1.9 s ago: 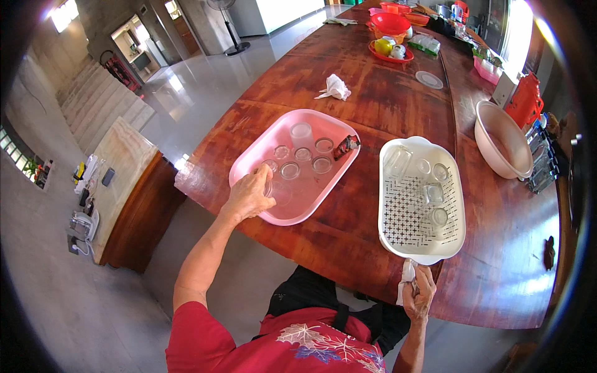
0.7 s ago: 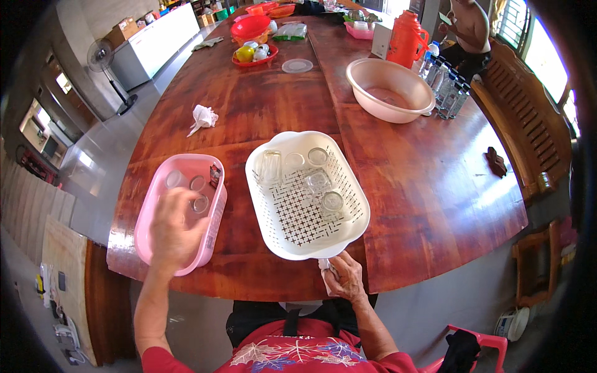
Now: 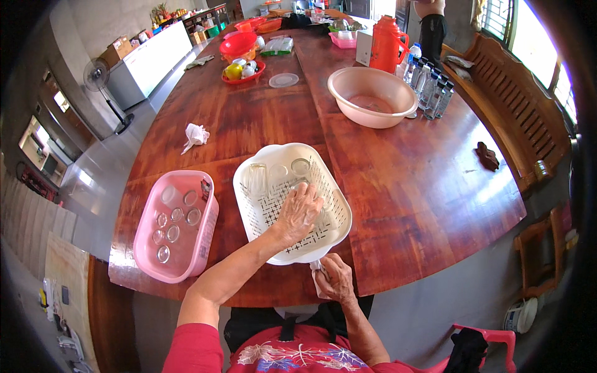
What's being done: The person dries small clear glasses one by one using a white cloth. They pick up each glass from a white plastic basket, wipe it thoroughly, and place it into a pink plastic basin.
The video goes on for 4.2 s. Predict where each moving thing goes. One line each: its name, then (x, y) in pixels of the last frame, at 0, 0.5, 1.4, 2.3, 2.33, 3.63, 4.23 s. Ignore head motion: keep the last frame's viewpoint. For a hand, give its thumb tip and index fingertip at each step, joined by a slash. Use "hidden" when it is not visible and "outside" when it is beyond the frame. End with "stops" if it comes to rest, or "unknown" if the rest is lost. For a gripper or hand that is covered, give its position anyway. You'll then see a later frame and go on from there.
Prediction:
white drying cloth: (318, 276) (329, 263) (268, 239) (276, 253) (276, 252) (279, 256) (298, 246)
small clear glass: (312, 205) (259, 209) (262, 247) (273, 275) (272, 274) (260, 264) (266, 253)
left hand: (311, 221)/(317, 202) (253, 224)/(247, 193) (250, 238)/(268, 226) (302, 290)/(246, 226) (302, 289)/(246, 224) (288, 303)/(248, 207) (282, 271)/(255, 215)
right hand: (319, 271)/(319, 259) (330, 267)/(330, 255) (270, 250)/(267, 228) (280, 258)/(269, 244) (281, 258)/(271, 243) (277, 280)/(278, 254) (294, 263)/(294, 240)

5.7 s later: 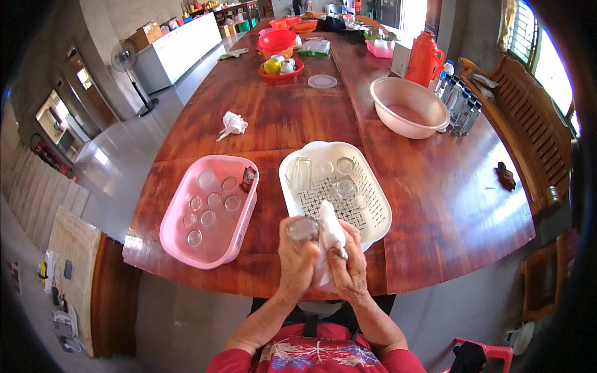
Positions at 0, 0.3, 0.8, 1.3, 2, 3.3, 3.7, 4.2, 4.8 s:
white drying cloth: (329, 236) (324, 240) (330, 247) (327, 256) (339, 252) (324, 262) (328, 260) (336, 291) (328, 294)
small clear glass: (304, 235) (301, 235) (319, 260) (303, 246) (318, 251) (303, 258) (308, 258) (315, 272) (310, 270)
left hand: (314, 242)/(303, 218) (280, 228)/(308, 216) (335, 291)/(317, 227) (285, 233)/(306, 225) (309, 258)/(300, 226) (305, 242)/(299, 244) (314, 252)/(302, 247) (328, 273)/(312, 258) (314, 270)/(305, 249)
right hand: (329, 252)/(331, 227) (324, 258)/(330, 230) (336, 260)/(322, 239) (322, 273)/(326, 249) (328, 256)/(332, 236) (325, 283)/(322, 258) (324, 278)/(314, 252) (326, 301)/(312, 279) (319, 306)/(303, 272)

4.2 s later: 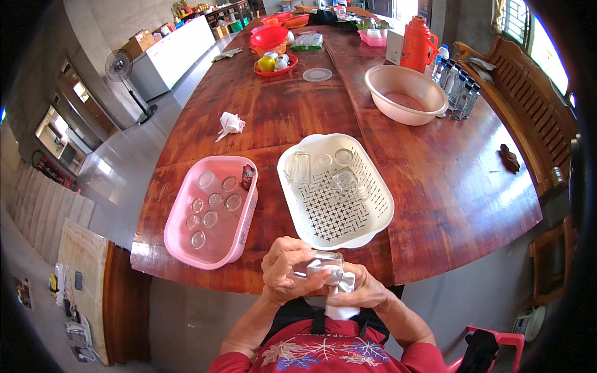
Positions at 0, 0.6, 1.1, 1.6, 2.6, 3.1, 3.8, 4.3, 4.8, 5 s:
white drying cloth: (340, 284) (333, 288) (324, 280) (339, 285) (319, 261) (325, 246) (315, 229) (325, 260) (347, 232) (338, 242)
small clear glass: (316, 267) (312, 264) (317, 271) (323, 269) (311, 244) (304, 249) (301, 258) (292, 249) (315, 248) (314, 252)
left hand: (330, 267)/(312, 252) (316, 264)/(306, 244) (322, 284)/(302, 245) (322, 289)/(306, 238) (303, 251)/(291, 216) (303, 249)/(300, 226) (317, 258)/(300, 232) (273, 236)/(291, 224) (307, 247)/(309, 232) (317, 266)/(304, 236)
right hand: (330, 295)/(315, 273) (324, 301)/(306, 267) (330, 293)/(313, 272) (335, 310)/(311, 277) (320, 274)/(323, 244) (316, 254)/(313, 226) (315, 229)/(306, 225) (323, 261)/(317, 246) (339, 240)/(336, 227) (335, 242)/(325, 235)

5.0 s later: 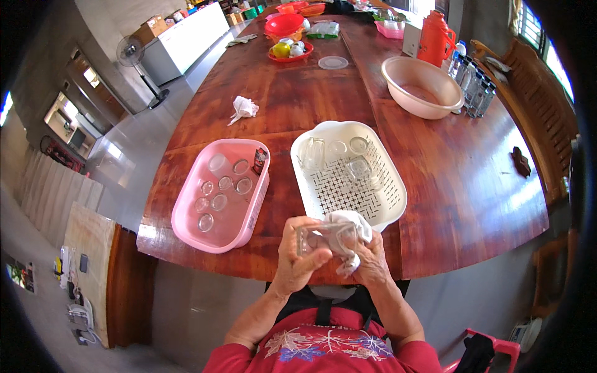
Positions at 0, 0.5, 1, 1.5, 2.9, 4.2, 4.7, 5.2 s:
white drying cloth: (351, 231) (356, 245) (336, 232) (360, 264) (377, 253) (373, 251) (373, 249) (348, 233)
small clear glass: (326, 240) (323, 229) (339, 245) (216, 214) hidden (236, 203) stops
small clear glass: (314, 154) (314, 154) (314, 154) (314, 154) (314, 154) (312, 150) (302, 160) (324, 221)
left hand: (329, 254)/(317, 223) (337, 244)/(305, 220) (350, 259)/(318, 234) (232, 221)/(207, 205) (277, 184)/(271, 167) (318, 152)/(306, 136) (287, 152)/(295, 144) (295, 203)/(322, 194)
right hand: (348, 231)/(338, 224) (350, 245)/(354, 228) (346, 245)/(332, 231) (363, 263)/(356, 250) (377, 248)/(377, 242) (374, 245)/(375, 242) (376, 244)/(376, 240) (348, 248)/(354, 227)

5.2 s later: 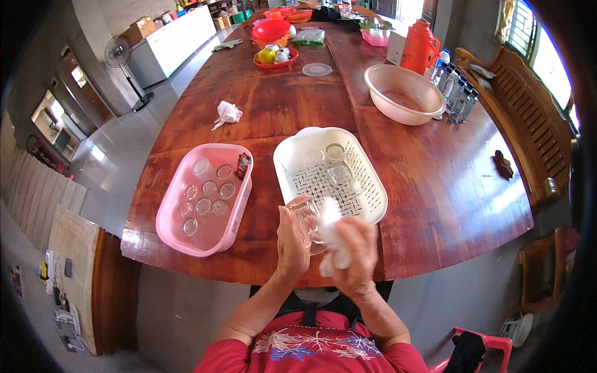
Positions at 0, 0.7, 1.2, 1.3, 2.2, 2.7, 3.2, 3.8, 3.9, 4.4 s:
white drying cloth: (331, 235) (318, 220) (308, 225) (309, 217) (322, 225) (304, 235) (310, 240) (317, 224) (318, 228) (311, 223)
small clear glass: (307, 224) (302, 231) (302, 242) (308, 246) (304, 230) (299, 230) (294, 230) (296, 238) (296, 235) (299, 241)
left hand: (278, 206)/(305, 198) (285, 219)/(299, 210) (290, 236)/(306, 214) (286, 238)/(305, 212) (297, 231)/(296, 210) (285, 221)/(306, 214) (283, 217)/(299, 216) (269, 220)/(300, 211) (269, 218)/(299, 209) (294, 230)/(306, 220)
right hand: (331, 250)/(337, 229) (314, 231)/(315, 208) (305, 232)/(301, 219) (310, 225)/(305, 218) (321, 222)/(316, 210) (302, 244)/(302, 219) (309, 250)/(311, 225) (317, 224)/(313, 213) (316, 229)/(314, 215) (307, 222)/(306, 208)

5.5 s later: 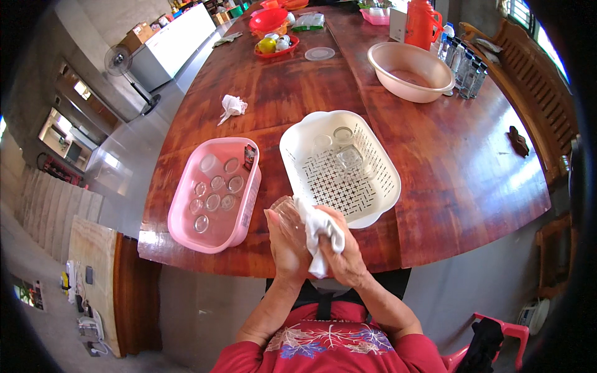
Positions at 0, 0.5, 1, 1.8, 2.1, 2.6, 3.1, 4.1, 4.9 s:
white drying cloth: (319, 231) (326, 235) (334, 225) (331, 238) (333, 238) (326, 231) (332, 249) (319, 231) (313, 228)
small clear glass: (291, 222) (300, 225) (298, 238) (303, 247) (303, 250) (298, 222) (284, 221) (303, 241) (305, 243)
left hand: (267, 215)/(296, 202) (263, 219)/(283, 200) (299, 243)/(296, 219) (308, 249)/(305, 228) (314, 270)/(301, 233) (301, 224)/(293, 204) (293, 225)/(269, 198) (313, 243)/(304, 213) (304, 236)/(305, 227)
right hand: (319, 235)/(316, 210) (311, 237)/(314, 221) (324, 228)/(335, 211) (323, 241)/(328, 224) (321, 254)/(321, 226) (314, 234)/(324, 222) (320, 245)/(318, 233) (319, 233)/(312, 218) (316, 218)/(312, 200)

